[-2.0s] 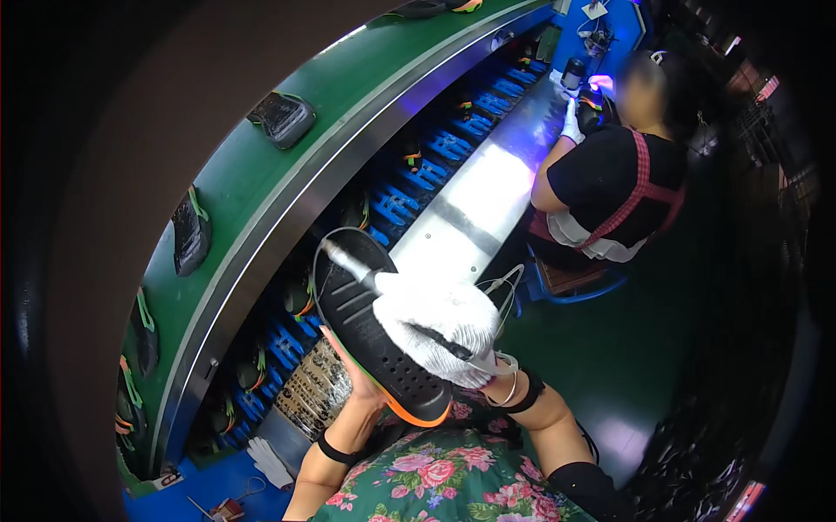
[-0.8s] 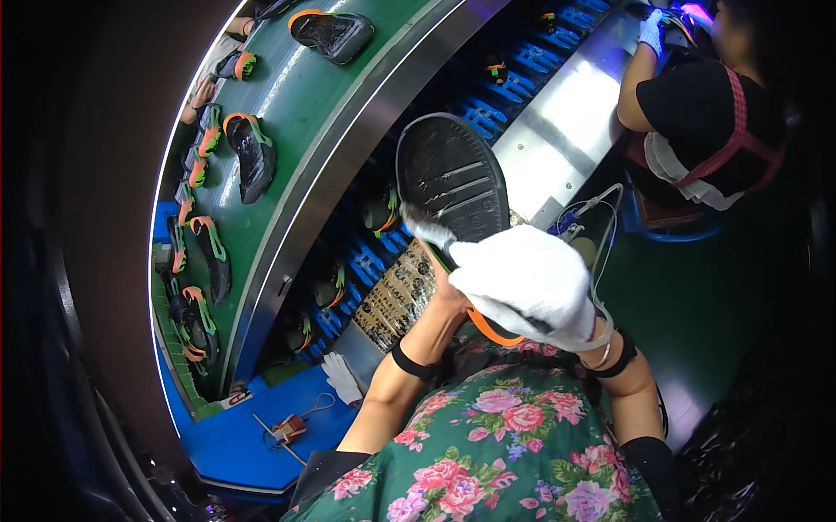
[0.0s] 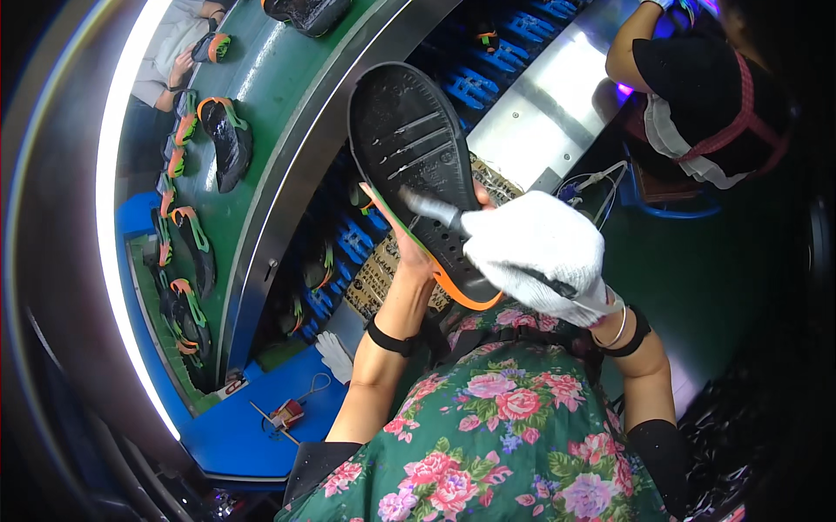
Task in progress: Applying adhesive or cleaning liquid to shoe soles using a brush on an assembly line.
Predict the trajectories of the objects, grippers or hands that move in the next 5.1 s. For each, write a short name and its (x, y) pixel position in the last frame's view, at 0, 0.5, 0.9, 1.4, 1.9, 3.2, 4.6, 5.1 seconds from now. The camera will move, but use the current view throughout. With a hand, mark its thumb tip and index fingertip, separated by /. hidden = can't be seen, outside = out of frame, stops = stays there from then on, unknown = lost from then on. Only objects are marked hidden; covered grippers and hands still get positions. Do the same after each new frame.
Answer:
glue brush with feed tube: (457, 219) (449, 256) (464, 256) (457, 271) (462, 264) (470, 270) (518, 208) (531, 206)
black sole with orange heel: (421, 183) (406, 170) (395, 171) (385, 163) (368, 154) (416, 143) (463, 203) (484, 190)
left hand: (364, 186)/(465, 176) (355, 176)/(459, 173) (323, 187)/(449, 167) (331, 176)/(439, 158) (348, 175)/(430, 161) (315, 154)/(453, 119) (461, 207)/(483, 199) (419, 212)/(485, 194)
right hand: (491, 264)/(483, 248) (483, 293)/(467, 282) (498, 291)/(485, 278) (487, 306)/(477, 293) (490, 297)/(481, 280) (497, 297)/(495, 286) (534, 235)/(528, 216) (554, 248)/(554, 235)

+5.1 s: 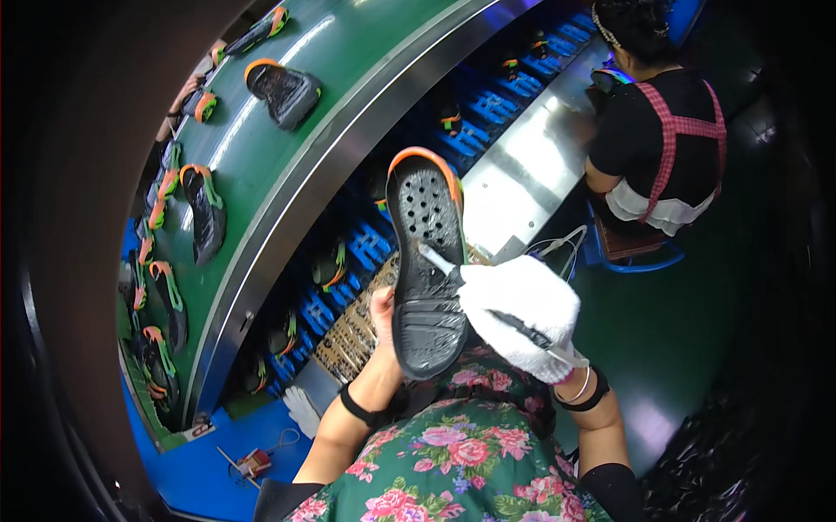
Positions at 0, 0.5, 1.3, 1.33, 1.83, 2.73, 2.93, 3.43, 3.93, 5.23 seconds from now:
glue brush with feed tube: (455, 273) (442, 233) (400, 272) (409, 263) (412, 278) (434, 303) (436, 315) (445, 310) (438, 331) (485, 234)
black sole with orange heel: (427, 261) (438, 265) (403, 235) (401, 234) (381, 214) (399, 202) (410, 198) (473, 215) (470, 228) (427, 173)
left hand: (372, 280)/(428, 265) (399, 278)/(458, 264) (363, 249)/(430, 222) (357, 250)/(423, 218) (342, 225)/(424, 188) (345, 216)/(438, 184) (354, 217)/(446, 191) (395, 233)/(446, 213) (407, 232)/(449, 213) (372, 180)/(446, 168)
right hand: (477, 305)/(473, 295) (458, 303)/(440, 270) (439, 297)/(426, 284) (442, 297)/(430, 284) (432, 324)/(415, 310) (456, 337)/(442, 324) (462, 330)/(454, 318) (475, 347)/(453, 338) (470, 354)/(449, 344) (502, 251)/(498, 231)

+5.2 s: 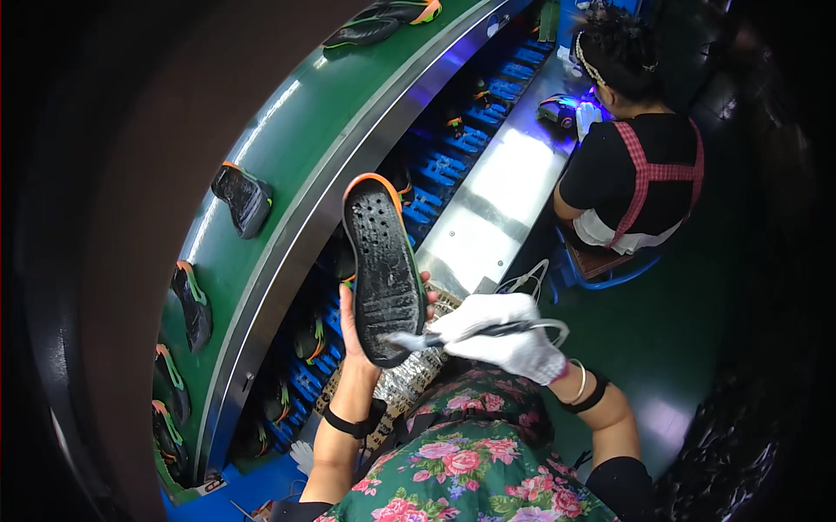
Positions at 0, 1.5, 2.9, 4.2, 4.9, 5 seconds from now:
glue brush with feed tube: (435, 339) (536, 268) (434, 348) (391, 353) (409, 351) (410, 344)
black sole with orange heel: (358, 33) (376, 45) (414, 362) (399, 324) (393, 323) (393, 322)
left hand: (335, 282)/(401, 259) (397, 64)/(392, 61) (355, 343)/(440, 342) (360, 339)/(407, 307) (338, 331)/(408, 303) (337, 328)/(417, 308)
right hand: (452, 352)/(446, 336) (547, 272)/(540, 263) (455, 357)/(451, 350) (422, 380)/(406, 365) (438, 374)/(425, 360) (434, 376)/(420, 364)

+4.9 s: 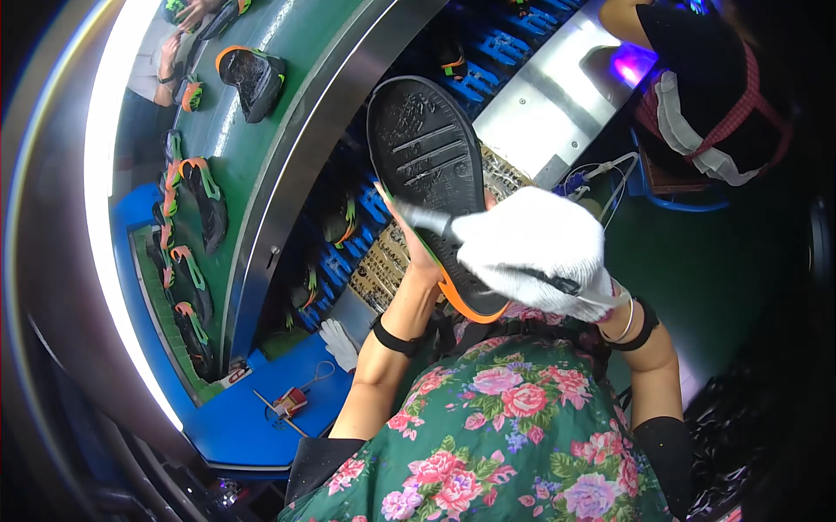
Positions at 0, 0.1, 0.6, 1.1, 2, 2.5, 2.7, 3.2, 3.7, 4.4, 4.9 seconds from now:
glue brush with feed tube: (451, 227) (454, 218) (449, 253) (453, 256) (461, 258) (459, 257) (459, 261) (463, 256) (463, 259) (480, 242) (469, 277)
black sole with orange heel: (434, 189) (433, 187) (409, 181) (396, 165) (376, 158) (372, 153) (377, 150) (396, 148) (399, 140) (420, 148) (466, 160)
left hand: (366, 200)/(458, 168) (364, 195)/(469, 174) (342, 190)/(445, 152) (330, 178)/(435, 148) (334, 168)/(419, 154) (321, 173)/(418, 147) (308, 180)/(418, 139) (318, 177)/(430, 132) (320, 168)/(433, 122) (327, 148)/(436, 111) (364, 131)/(485, 135)
right hand: (487, 266)/(472, 243) (482, 268)/(464, 247) (482, 288)/(468, 268) (477, 291)/(460, 283) (492, 287)/(480, 268) (490, 290)/(473, 276) (490, 299)/(467, 285) (488, 291)/(485, 284) (493, 295)/(474, 284) (503, 276)/(490, 263) (504, 302)/(484, 289)

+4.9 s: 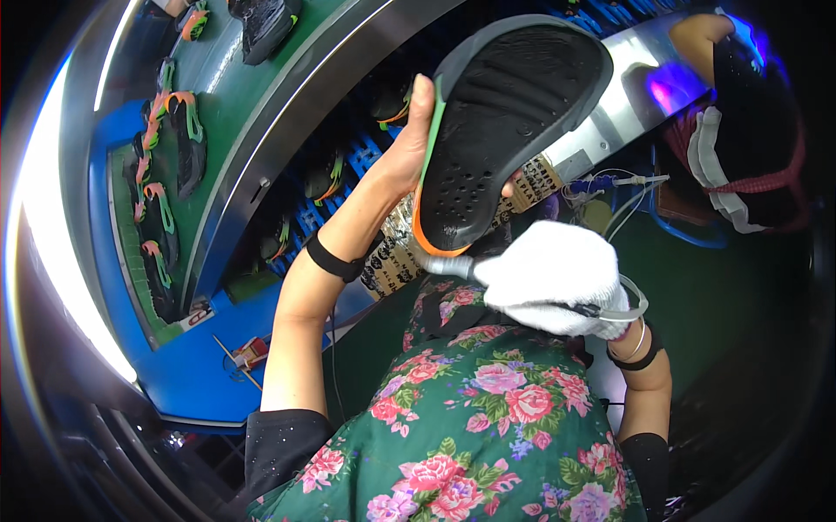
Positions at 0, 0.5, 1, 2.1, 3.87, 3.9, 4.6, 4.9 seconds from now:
glue brush with feed tube: (473, 270) (469, 261) (537, 160) (515, 106) (481, 199) (491, 178) (488, 212) (492, 216)
black sole with orange heel: (494, 133) (514, 165) (501, 161) (499, 165) (420, 84) (418, 85) (450, 88) (479, 108)
left hand: (381, 73)/(518, 111) (487, 93)/(527, 134) (483, 141)/(527, 151) (445, 171)/(520, 161) (374, 93)/(482, 50) (373, 94)/(480, 49) (363, 101)/(489, 73) (393, 104)/(506, 98)
right hand: (505, 305)/(490, 289) (504, 297)/(478, 288) (558, 186)/(557, 168) (536, 199)/(507, 156) (509, 231)/(498, 215) (516, 227)/(505, 208) (510, 252)/(506, 243) (522, 253)/(511, 234)

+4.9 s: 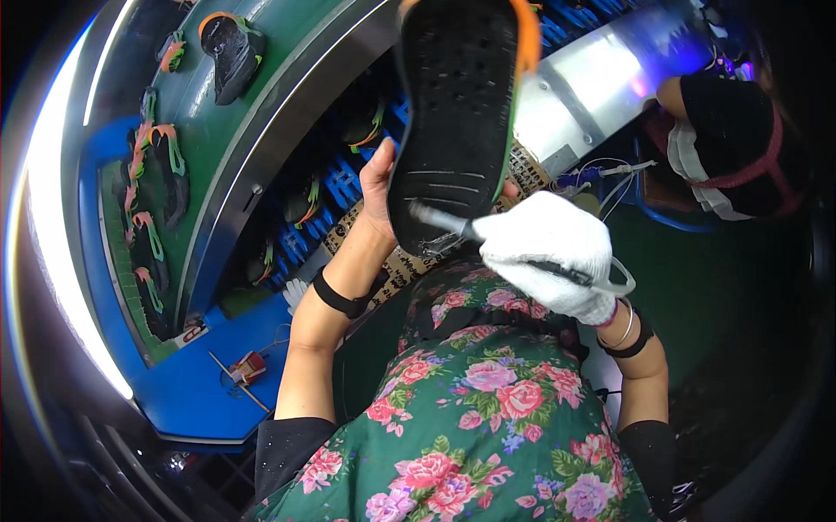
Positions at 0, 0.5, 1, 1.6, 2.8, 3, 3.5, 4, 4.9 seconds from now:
glue brush with feed tube: (470, 230) (441, 278) (459, 267) (456, 229) (523, 187) (553, 177) (598, 160) (573, 147) (612, 146)
black sole with orange heel: (455, 124) (464, 136) (431, 125) (443, 158) (384, 244) stops
left hand: (372, 125)/(481, 112) (399, 145)/(462, 135) (385, 133)/(463, 118) (402, 159)/(467, 150) (405, 149)/(407, 133) outside outside outside unknown
right hand: (500, 262)/(488, 246) (475, 310)/(456, 300) (478, 277)/(471, 258) (476, 262)/(458, 251) (539, 189)/(532, 177) (565, 182)/(561, 169) (609, 168)/(606, 159) (594, 154)/(587, 144) (623, 153)/(618, 145)

